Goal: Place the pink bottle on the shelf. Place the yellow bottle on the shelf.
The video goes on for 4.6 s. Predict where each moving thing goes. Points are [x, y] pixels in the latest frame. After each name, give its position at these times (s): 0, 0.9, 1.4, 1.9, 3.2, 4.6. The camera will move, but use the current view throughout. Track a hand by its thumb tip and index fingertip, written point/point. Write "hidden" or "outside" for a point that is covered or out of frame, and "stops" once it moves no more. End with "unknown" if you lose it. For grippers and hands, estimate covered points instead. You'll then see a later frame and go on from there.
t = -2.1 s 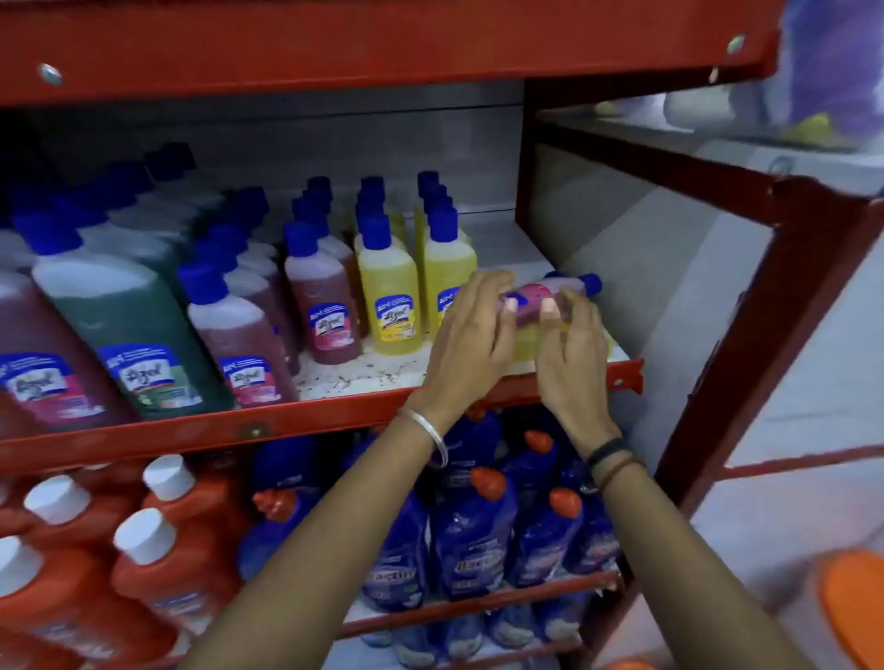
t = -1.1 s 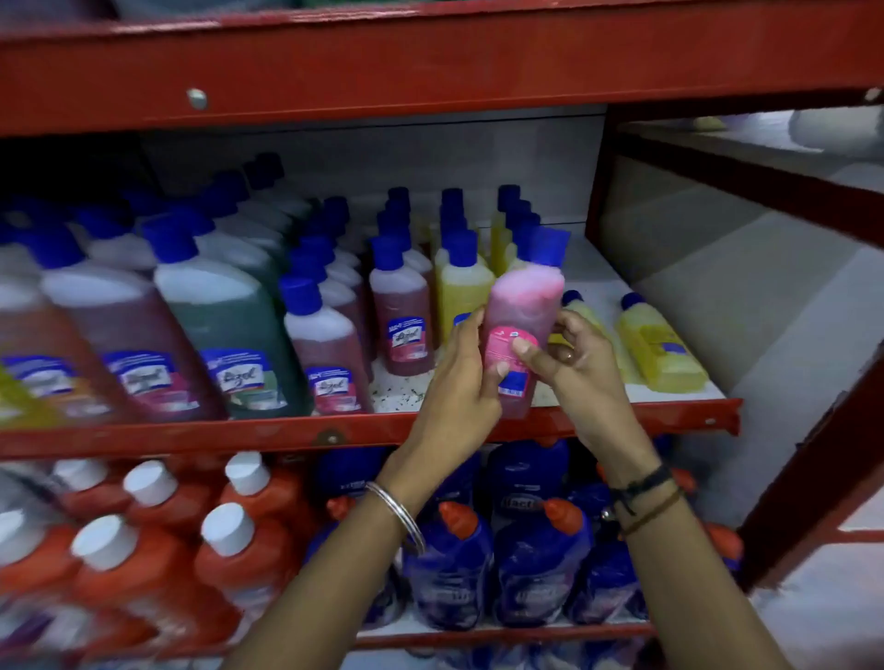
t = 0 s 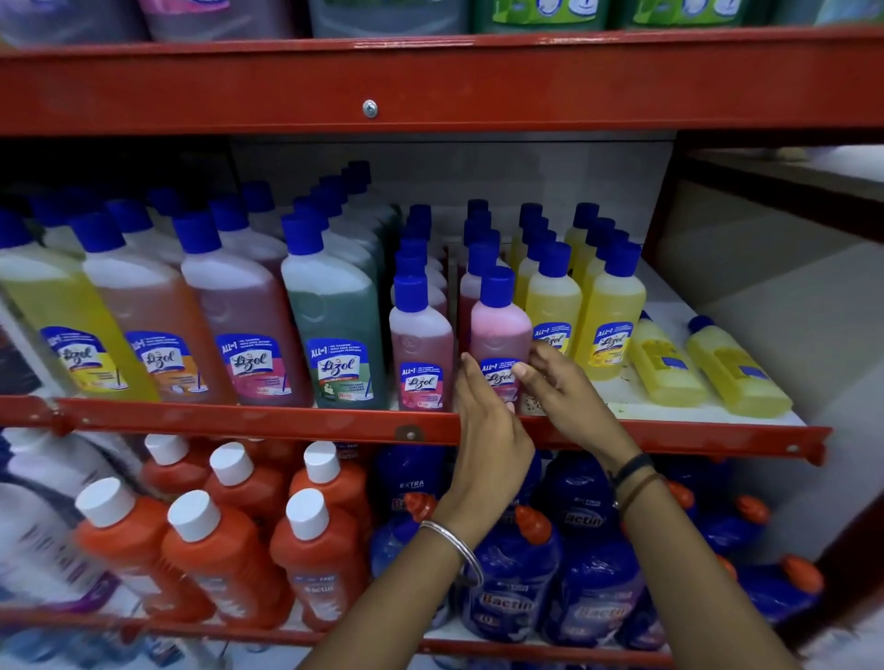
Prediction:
small yellow Lizol bottle with blue cap: [663, 362] [657, 352] [683, 336] [568, 339] [571, 348] [571, 348]
small yellow Lizol bottle with blue cap: [736, 369] [736, 369] [736, 369] [736, 369] [729, 359] [644, 340]
left hand: [504, 407]/[466, 351] [658, 373]/[641, 371] [670, 397]/[660, 357] [574, 415]/[538, 354] [700, 394]/[697, 356] [653, 414]/[647, 360]
right hand: [513, 365]/[505, 351] [673, 355]/[687, 368] [675, 372]/[694, 354] [570, 382]/[589, 348] [737, 360]/[741, 343] [652, 361]/[641, 346]

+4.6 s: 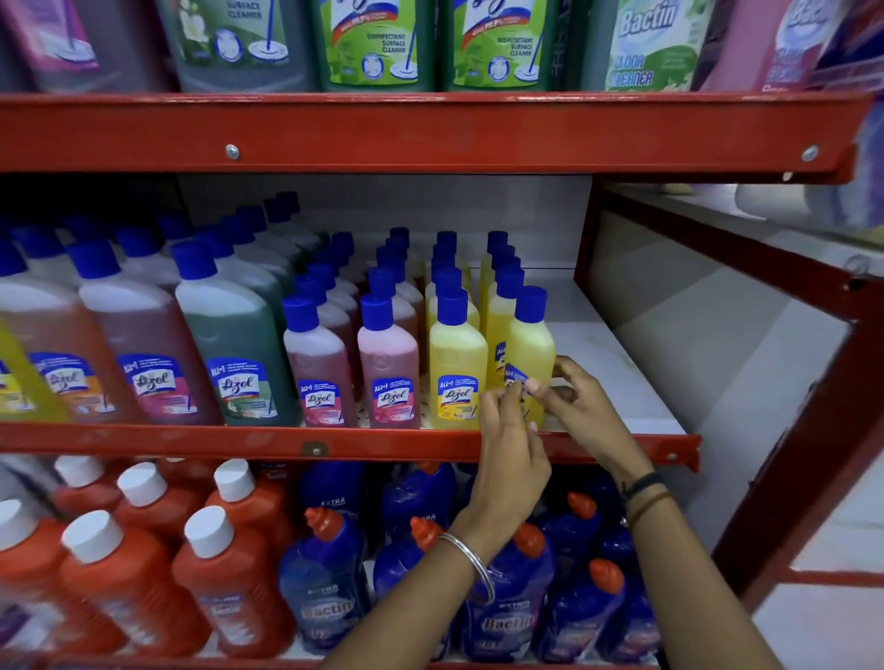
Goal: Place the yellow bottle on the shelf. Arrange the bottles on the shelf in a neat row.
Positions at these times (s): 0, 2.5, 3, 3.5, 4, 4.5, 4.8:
left hand: [530, 425]/[526, 375] [352, 403]/[362, 380] [302, 403]/[293, 384] [191, 410]/[217, 386] [164, 394]/[207, 386] [76, 387]/[114, 374] [36, 384]/[96, 374]

